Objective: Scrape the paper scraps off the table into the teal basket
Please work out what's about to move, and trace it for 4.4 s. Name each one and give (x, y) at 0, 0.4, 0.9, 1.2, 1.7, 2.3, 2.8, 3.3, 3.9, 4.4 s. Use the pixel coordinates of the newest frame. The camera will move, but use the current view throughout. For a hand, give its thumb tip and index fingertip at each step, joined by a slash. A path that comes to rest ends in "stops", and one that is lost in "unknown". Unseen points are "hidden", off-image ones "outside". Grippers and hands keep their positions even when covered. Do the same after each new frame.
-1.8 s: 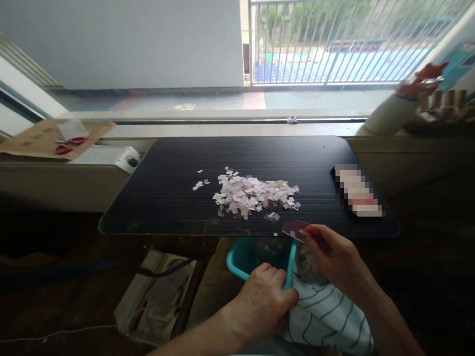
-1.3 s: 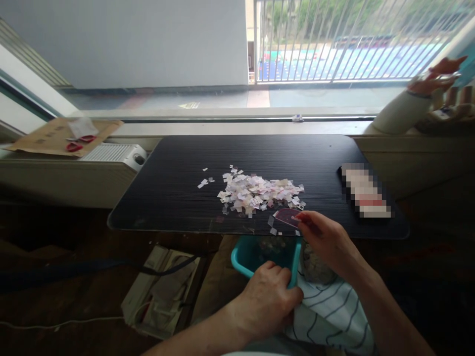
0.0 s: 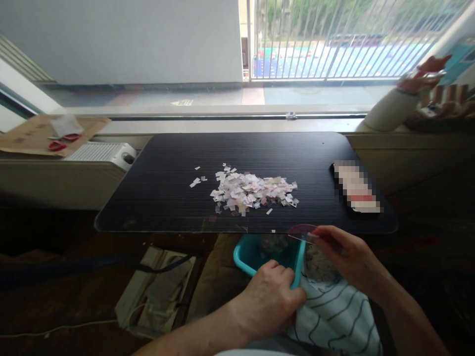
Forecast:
teal plastic basket: (269, 258) (258, 259) (231, 260) (230, 260) (227, 259) (228, 259) (239, 257) (238, 259) (224, 259) (223, 258)
translucent pink plastic scraper: (302, 232) (283, 228) (258, 208) (259, 213) (254, 208) (242, 208) (246, 218) (237, 226) (223, 219) (222, 208)
left hand: (297, 310)/(292, 302) (286, 311)/(281, 303) (258, 303)/(257, 297) (257, 301)/(256, 296) (254, 301)/(254, 294) (254, 300)/(254, 294) (266, 303)/(263, 297) (266, 304)/(261, 298) (254, 303)/(250, 296) (253, 302)/(248, 295)
right hand: (316, 239)/(313, 234) (296, 233)/(291, 229) (269, 211)/(265, 211) (270, 216)/(267, 214) (261, 212)/(257, 211) (255, 213)/(251, 214) (258, 220)/(253, 220) (251, 225)/(246, 226) (235, 219)/(229, 219) (236, 211)/(230, 212)

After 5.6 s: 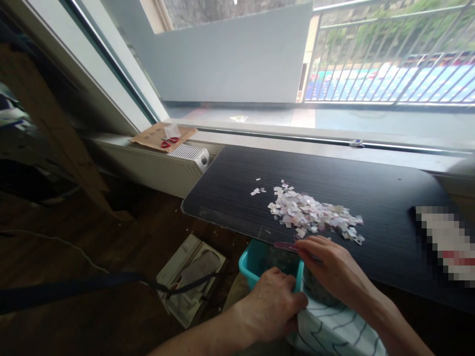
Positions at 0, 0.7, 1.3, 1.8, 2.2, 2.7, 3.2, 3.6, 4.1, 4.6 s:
teal plastic basket: (272, 266) (287, 271) (283, 270) (282, 269) (280, 268) (279, 268) (279, 269) (277, 269) (267, 264) (266, 265)
translucent pink plastic scraper: (286, 246) (314, 244) (308, 245) (306, 242) (318, 236) (309, 241) (312, 239) (310, 249) (353, 276) (327, 233)
left hand: (302, 322)/(295, 310) (316, 333)/(311, 321) (314, 327)/(309, 317) (311, 325)/(307, 315) (310, 320)/(305, 312) (311, 320)/(305, 312) (311, 321)/(305, 313) (307, 321)/(304, 313) (291, 306)/(296, 305) (292, 306)/(295, 305)
right hand: (303, 248)/(295, 248) (329, 256)/(320, 249) (326, 254)/(318, 252) (321, 255)/(313, 249) (333, 248)/(326, 242) (323, 248)/(315, 246) (326, 250)/(317, 244) (329, 262)/(319, 256) (368, 284)/(362, 283) (336, 239)/(327, 236)

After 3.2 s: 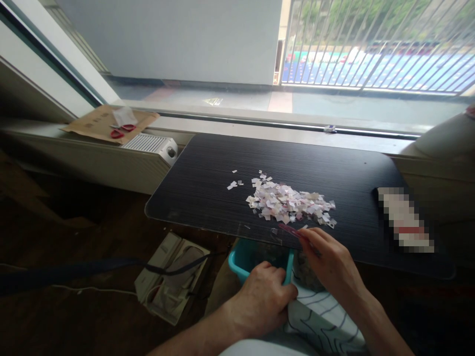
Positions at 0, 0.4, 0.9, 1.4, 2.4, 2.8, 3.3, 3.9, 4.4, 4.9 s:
teal plastic basket: (260, 263) (259, 262) (248, 260) (248, 261) (249, 262) stops
translucent pink plastic scraper: (290, 230) (289, 241) (327, 260) (304, 222) (313, 227) (318, 231) (322, 228) (319, 231) (329, 247) (321, 240)
left hand: (292, 307)/(286, 301) (288, 308)/(285, 301) (274, 296)/(278, 294) (274, 296)/(277, 294) (276, 300)/(276, 294) (280, 300)/(277, 294) (273, 293)/(277, 292) (274, 293)/(278, 293) (272, 291)/(279, 291) (276, 294)/(281, 292)
right hand: (303, 240)/(295, 235) (307, 251)/(297, 247) (340, 266)/(335, 265) (313, 228)/(305, 225) (327, 237)/(322, 232) (330, 241)/(327, 233) (335, 237)/(330, 234) (332, 239)/(325, 237) (344, 255)/(338, 253) (337, 253)/(330, 249)

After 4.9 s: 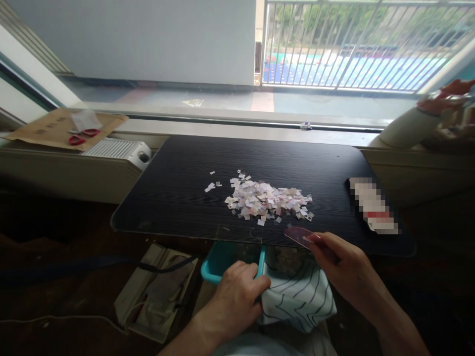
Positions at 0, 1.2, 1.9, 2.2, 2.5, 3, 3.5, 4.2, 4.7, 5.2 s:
teal plastic basket: (233, 263) (237, 263) (262, 266) (264, 266) (262, 267) (260, 267) (261, 266) (259, 267) (261, 265) (263, 265)
translucent pink plastic scraper: (298, 235) (308, 237) (294, 226) (284, 232) (278, 221) (279, 228) (300, 232) (279, 231) (325, 255) (298, 244)
left hand: (259, 295)/(264, 293) (263, 297)/(268, 295) (291, 309)/(286, 301) (293, 312)/(288, 303) (293, 312)/(286, 304) (289, 310)/(285, 302) (290, 308)/(285, 300) (289, 310)/(285, 304) (289, 304)/(288, 300) (294, 307)/(291, 301)
right hand: (313, 246)/(307, 243) (324, 249)/(316, 244) (307, 233)/(299, 231) (298, 234)/(289, 233) (292, 226)/(283, 225) (292, 231)/(284, 230) (315, 242)/(307, 237) (292, 235)/(286, 236) (338, 268)/(333, 262) (314, 255)/(306, 253)

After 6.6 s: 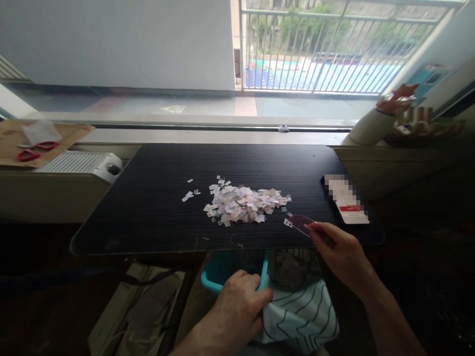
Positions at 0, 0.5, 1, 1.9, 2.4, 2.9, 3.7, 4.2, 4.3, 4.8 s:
translucent pink plastic scraper: (301, 223) (309, 223) (313, 226) (277, 221) (291, 230) (290, 229) (311, 242) (314, 237) (306, 222) (300, 215)
right hand: (314, 232)/(308, 228) (317, 232)/(313, 227) (321, 234)/(319, 231) (288, 230)/(283, 229) (300, 237)/(297, 234) (303, 237)/(299, 233) (322, 249)/(318, 248) (326, 246)/(322, 243) (318, 232)/(313, 227) (310, 224)/(305, 220)

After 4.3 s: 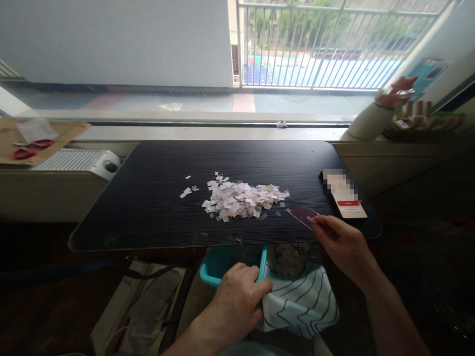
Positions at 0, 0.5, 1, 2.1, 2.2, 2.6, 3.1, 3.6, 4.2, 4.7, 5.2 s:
teal plastic basket: (233, 267) (235, 267) (253, 267) (249, 267) (247, 268) (243, 266) (235, 267) stops
translucent pink plastic scraper: (304, 217) (298, 210) (274, 244) (268, 236) (265, 248) (285, 194) (290, 209) (283, 211) (308, 226) (312, 241) (303, 226)
left hand: (261, 298)/(266, 297) (263, 299)/(265, 297) (282, 308)/(277, 301) (278, 309)/(274, 303) (277, 308)/(273, 301) (271, 303)/(270, 300) (263, 303)/(265, 300) (261, 303)/(263, 298) (261, 298)/(265, 297) stops
right hand: (315, 226)/(311, 222) (308, 218)/(303, 214) (292, 248)/(284, 248) (282, 239)/(275, 239) (281, 251)/(273, 252) (294, 202)/(291, 201) (297, 216)/(294, 214) (289, 217)/(286, 216) (320, 235)/(318, 234) (321, 247)/(318, 248) (316, 238)/(312, 236)

